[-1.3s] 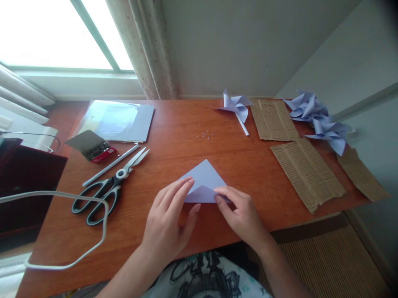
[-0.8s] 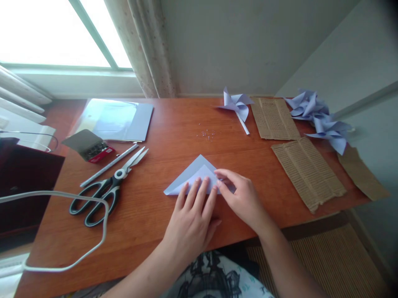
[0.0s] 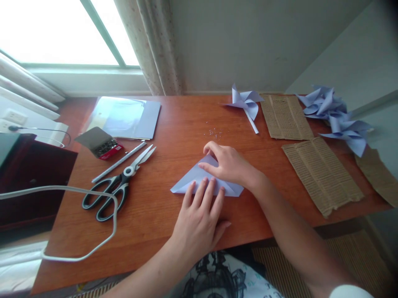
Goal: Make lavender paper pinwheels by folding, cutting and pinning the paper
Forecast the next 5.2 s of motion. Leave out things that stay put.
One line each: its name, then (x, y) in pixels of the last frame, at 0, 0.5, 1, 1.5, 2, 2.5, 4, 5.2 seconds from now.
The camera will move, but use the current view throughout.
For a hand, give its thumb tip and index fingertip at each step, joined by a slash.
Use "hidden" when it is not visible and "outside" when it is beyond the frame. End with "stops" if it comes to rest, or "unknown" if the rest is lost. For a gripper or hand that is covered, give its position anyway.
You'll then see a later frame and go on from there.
lavender paper square: (205, 177) (212, 180) (211, 186) (211, 184) (211, 184) (212, 184) (219, 179) (213, 176)
left hand: (230, 221)/(224, 189) (212, 184)/(210, 168) (210, 175)/(206, 180) (211, 172)/(204, 180) (210, 172)/(205, 180) (210, 170)/(204, 181) (207, 171)/(203, 177) (224, 199)/(221, 178)
right hand: (202, 165)/(204, 154) (211, 171)/(209, 171) (209, 171)/(210, 172) (212, 169)/(212, 172) (212, 168)/(213, 171) (211, 168)/(213, 171) (218, 161)/(220, 163) (216, 158)/(215, 162)

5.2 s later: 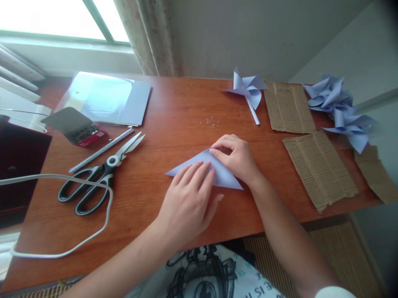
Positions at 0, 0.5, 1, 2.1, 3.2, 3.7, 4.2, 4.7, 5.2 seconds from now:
lavender paper square: (208, 169) (206, 182) (206, 177) (207, 170) (208, 169) (208, 172) (207, 173) (202, 172) (203, 176)
left hand: (218, 194)/(216, 171) (200, 167)/(199, 174) (198, 169)/(201, 161) (237, 238)/(226, 186) (236, 230)/(225, 185) (209, 228)/(200, 184) (210, 224)/(196, 186) (218, 221)/(210, 187) (182, 226)/(172, 192)
right hand: (211, 150)/(211, 154) (204, 163)/(205, 167) (207, 156)/(206, 159) (210, 149)/(210, 152) (251, 205)/(244, 189) (244, 202)/(232, 187) (240, 200)/(230, 186) (239, 199)/(228, 186) (239, 188)/(234, 176)

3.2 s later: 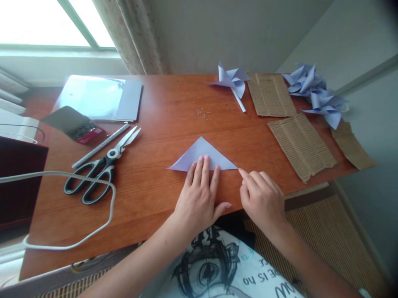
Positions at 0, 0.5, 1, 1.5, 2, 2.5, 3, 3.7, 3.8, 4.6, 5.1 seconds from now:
lavender paper square: (202, 156) (203, 157) (202, 158) (197, 158) (198, 161) (198, 161) (202, 165) (199, 177) (199, 174) (204, 170) (207, 172)
left hand: (232, 204)/(219, 167) (208, 205)/(196, 168) (208, 201)/(192, 170) (216, 199)/(206, 170) (183, 207)/(171, 176) unknown
right hand: (243, 183)/(236, 169) (237, 181)/(226, 169) (234, 179)/(224, 168) (233, 178)/(222, 168) (231, 168)/(226, 159) (217, 164)/(217, 153) (223, 171)/(221, 168) (224, 189)/(217, 184) (222, 190)/(217, 183) (213, 162)/(204, 160) (233, 169)/(218, 164)

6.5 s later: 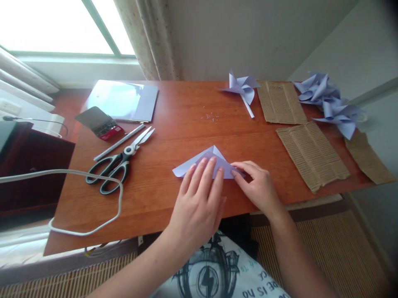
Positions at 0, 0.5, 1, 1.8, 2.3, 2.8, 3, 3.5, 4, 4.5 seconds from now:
lavender paper square: (207, 165) (214, 167) (215, 168) (212, 174) (216, 177) stops
left hand: (220, 197)/(222, 170) (229, 196)/(224, 170) (225, 195)/(228, 172) (226, 197)/(229, 178) (213, 164)/(212, 159) (213, 164)/(213, 166) stops
right hand: (233, 171)/(229, 168) (236, 162)/(233, 158) (235, 163)/(230, 153) (218, 158)/(213, 151) (217, 160)/(211, 155) (215, 159)/(214, 160) (215, 160)/(215, 164) (214, 162)/(214, 166) stops

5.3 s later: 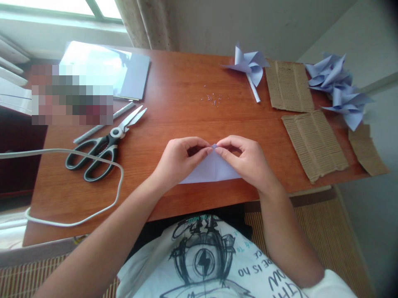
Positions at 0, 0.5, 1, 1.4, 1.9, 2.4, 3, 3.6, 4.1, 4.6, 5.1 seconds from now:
lavender paper square: (214, 167) (214, 168) (215, 170) (216, 152) (207, 145) (207, 146) (208, 146) (208, 144) (207, 145) (206, 147) (206, 148)
left hand: (213, 149)/(213, 152) (212, 150)/(212, 153) (212, 153)/(212, 156) (214, 161)/(217, 149) (217, 173)/(213, 150) (230, 196)/(216, 154) (233, 198)/(218, 155) unknown
right hand: (215, 149)/(214, 151) (215, 150)/(214, 151) (217, 148)/(214, 152) (215, 129)/(212, 133) (210, 125)/(207, 127) (210, 125)/(208, 127) (222, 142)/(215, 137) (251, 179)/(241, 162) (228, 179)/(224, 161) (231, 178)/(223, 161) (232, 178)/(222, 162)

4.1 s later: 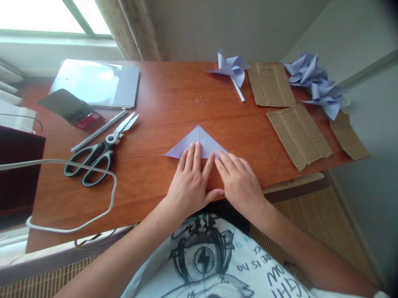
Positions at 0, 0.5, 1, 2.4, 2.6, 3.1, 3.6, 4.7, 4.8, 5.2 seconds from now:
lavender paper square: (198, 144) (197, 146) (197, 147) (201, 144) (203, 145) (200, 156) (200, 156) (193, 164) (191, 168) (195, 166)
left hand: (226, 191)/(213, 153) (205, 197)/(197, 159) (181, 189)/(163, 160) (192, 190)/(196, 167) (193, 190)/(196, 167) (187, 185)/(190, 165) (189, 187)/(191, 168) (176, 175)/(172, 158) (179, 176)/(179, 165) (184, 178)/(183, 175)
right hand: (220, 174)/(215, 158) (223, 173)/(214, 158) (223, 173)/(213, 159) (220, 154)/(218, 138) (220, 156)/(219, 137) (219, 169)/(208, 169) (218, 171)/(206, 172) (201, 191)/(193, 180) (197, 198)/(191, 181) (207, 172)/(200, 150)

